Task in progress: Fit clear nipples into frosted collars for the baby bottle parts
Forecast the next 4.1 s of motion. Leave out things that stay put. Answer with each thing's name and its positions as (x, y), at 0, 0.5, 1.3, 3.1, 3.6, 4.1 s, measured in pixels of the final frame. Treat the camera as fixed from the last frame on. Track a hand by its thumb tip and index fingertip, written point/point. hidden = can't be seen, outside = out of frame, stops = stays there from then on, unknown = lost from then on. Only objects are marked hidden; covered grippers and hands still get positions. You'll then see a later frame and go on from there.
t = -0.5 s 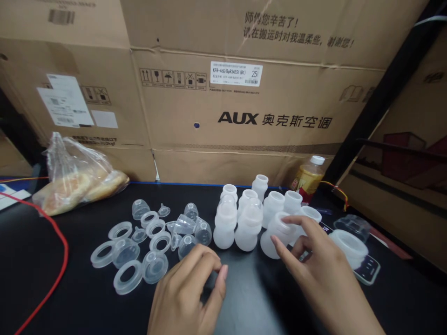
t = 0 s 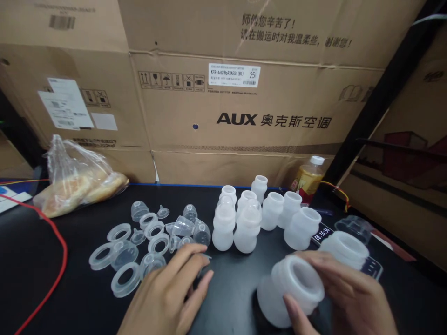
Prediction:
frosted baby bottle with collar: (272, 260) (265, 289) (261, 297) (246, 321) (243, 322) (243, 324)
clear silicone nipple: hidden (208, 271) (215, 273) (246, 311) stops
left hand: (200, 271)/(207, 268) (201, 275)/(214, 269) (203, 275)/(218, 270) (236, 326)/(231, 299) (238, 332)/(230, 297) (245, 333)/(233, 295)

